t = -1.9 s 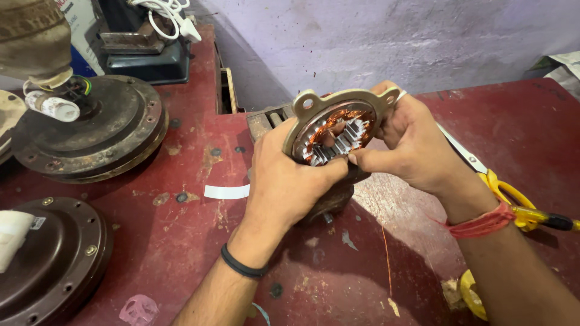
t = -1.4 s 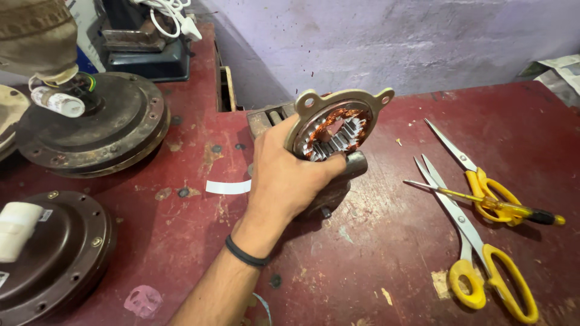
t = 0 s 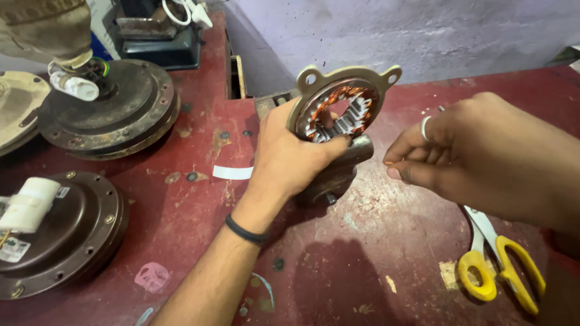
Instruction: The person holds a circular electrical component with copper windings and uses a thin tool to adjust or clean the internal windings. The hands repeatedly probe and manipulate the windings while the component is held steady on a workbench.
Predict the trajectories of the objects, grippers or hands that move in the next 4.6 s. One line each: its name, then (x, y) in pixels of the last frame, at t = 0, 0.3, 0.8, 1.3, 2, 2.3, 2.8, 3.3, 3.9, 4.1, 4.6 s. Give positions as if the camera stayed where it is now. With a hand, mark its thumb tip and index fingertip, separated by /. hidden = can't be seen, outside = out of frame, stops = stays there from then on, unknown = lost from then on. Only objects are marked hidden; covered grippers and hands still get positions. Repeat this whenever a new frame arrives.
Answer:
thin copper wire strand: (387, 164) (364, 138) (353, 127) (360, 126) (363, 132) (364, 133) (360, 131) (359, 138) (347, 139) (350, 140) (364, 139)
left hand: (343, 140)/(329, 125) (342, 140)/(332, 119) (340, 141)/(331, 120) (338, 141)/(336, 105) (332, 128)/(336, 93) (336, 122)/(337, 88) (335, 126)/(339, 104) (333, 127)/(339, 102) (331, 132)/(337, 106) (343, 134)/(339, 107) (344, 140)/(337, 110)
right hand: (397, 171)/(398, 165) (376, 147)/(371, 133) (360, 128)/(363, 121) (367, 129)/(367, 117) (370, 141)/(371, 128) (376, 142)/(374, 130) (369, 137)/(366, 126) (362, 143)/(366, 138) (352, 139)/(372, 147) (356, 143)/(371, 150) (364, 144)/(375, 156)

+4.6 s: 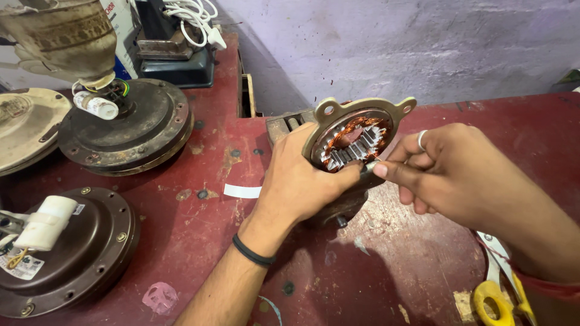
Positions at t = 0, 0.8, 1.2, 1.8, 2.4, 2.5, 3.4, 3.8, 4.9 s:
left hand: (357, 165)/(350, 135) (359, 167)/(351, 135) (359, 166)/(350, 135) (356, 164)/(348, 134) (359, 168)/(350, 137) (360, 167)/(351, 135) (358, 164)/(352, 132) (356, 165)/(352, 131) (374, 163)/(351, 135)
right hand: (376, 168)/(387, 180) (381, 167)/(395, 102) (370, 163)/(375, 100) (366, 162)/(372, 111) (365, 166)/(366, 108) (368, 166)/(370, 110) (370, 162)/(383, 111) (385, 182)/(391, 170) (389, 202)/(396, 201)

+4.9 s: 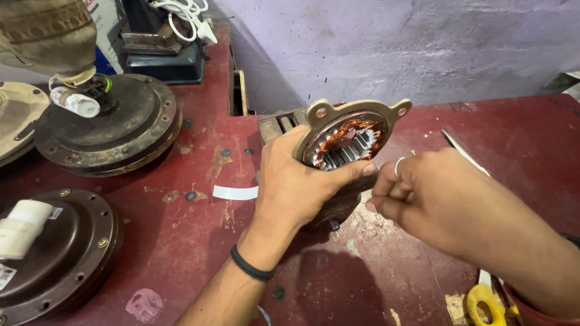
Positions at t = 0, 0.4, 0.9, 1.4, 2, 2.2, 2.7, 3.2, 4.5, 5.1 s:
thin copper wire strand: hidden hidden (382, 147) (371, 151) (345, 172) (350, 171) (358, 167) (365, 163) hidden hidden
left hand: (370, 168)/(346, 138) (358, 166)/(344, 133) (347, 159)/(349, 131) (349, 144)/(344, 134) (347, 144)/(347, 132) (347, 146)/(341, 126) (337, 154)/(343, 120) (342, 153)/(337, 138) (353, 172)/(343, 144) (352, 170)/(341, 144)
right hand: (384, 207)/(391, 205) (414, 228)/(424, 231) (392, 149)/(397, 148) (380, 153)/(380, 142) (351, 181)/(357, 173) (354, 178)/(362, 173) (360, 182)/(362, 164) (371, 167)/(375, 163) (409, 190)/(417, 195) (369, 164)/(379, 122)

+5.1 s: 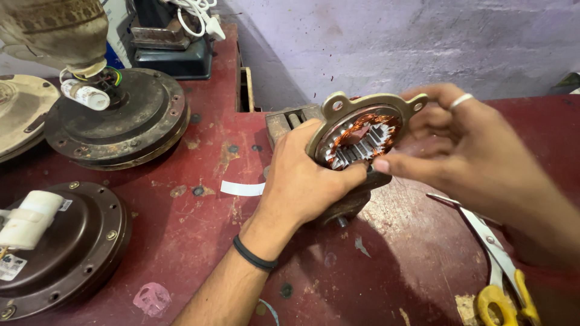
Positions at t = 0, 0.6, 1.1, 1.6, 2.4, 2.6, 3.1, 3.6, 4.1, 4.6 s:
left hand: (363, 166)/(351, 139) (363, 164)/(347, 143) (363, 164)/(351, 138) (367, 164)/(358, 122) (364, 162)/(358, 130) (362, 163)/(356, 138) (363, 147)/(347, 108) (364, 140)/(342, 111) (359, 144)/(347, 120) (359, 158)/(346, 129)
right hand: (379, 160)/(390, 118) (374, 163)/(387, 106) (375, 163)/(397, 111) (375, 162)/(390, 109) (378, 158)/(384, 111) (378, 159)/(389, 115) (379, 157)/(398, 111) (377, 159)/(391, 106) (379, 157)/(392, 105) (379, 164)/(399, 123)

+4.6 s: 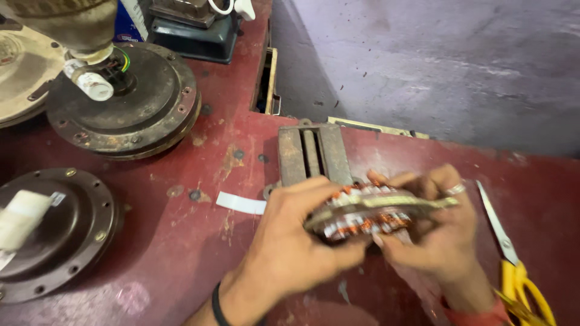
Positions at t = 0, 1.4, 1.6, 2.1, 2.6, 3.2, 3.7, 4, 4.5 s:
motor stator with copper windings: (364, 213) (375, 237) (372, 238) (375, 239) (373, 240) (378, 238) stops
thin copper wire strand: hidden hidden (418, 238) hidden hidden (424, 248) (414, 263) (407, 274) (391, 299)
left hand: (360, 241)/(356, 202) (389, 269)/(379, 226) (383, 271)/(375, 226) (385, 274)/(376, 229) (387, 270)/(375, 227) (392, 271)/(381, 225) (392, 272)/(383, 222) (391, 272)/(379, 224) (400, 276)/(379, 219)
right hand: (384, 237)/(420, 198) outside outside outside outside outside unknown

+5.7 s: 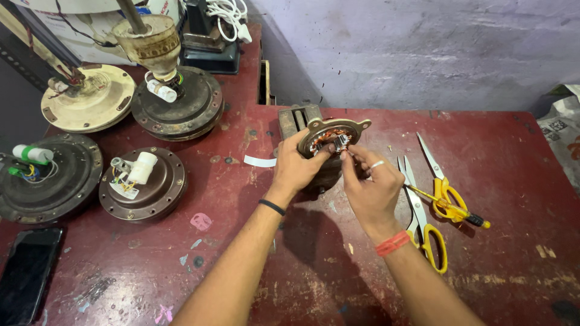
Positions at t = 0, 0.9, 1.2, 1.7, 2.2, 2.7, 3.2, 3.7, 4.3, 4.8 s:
left hand: (333, 148)/(325, 129) (331, 148)/(328, 138) (334, 152)/(327, 137) (337, 157)/(327, 136) (336, 157)/(328, 136) (338, 156)/(327, 137) (339, 156)/(328, 141) (337, 155)/(329, 129) (337, 154)/(328, 133) (341, 156)/(331, 119)
right hand: (345, 155)/(351, 148) (341, 153)/(345, 151) (342, 154)/(347, 153) (347, 152)/(351, 155) (351, 162)/(352, 169) (350, 171)/(350, 177) (342, 157)/(358, 115) (343, 154)/(342, 116) (344, 156)/(356, 127) (355, 162)/(368, 147)

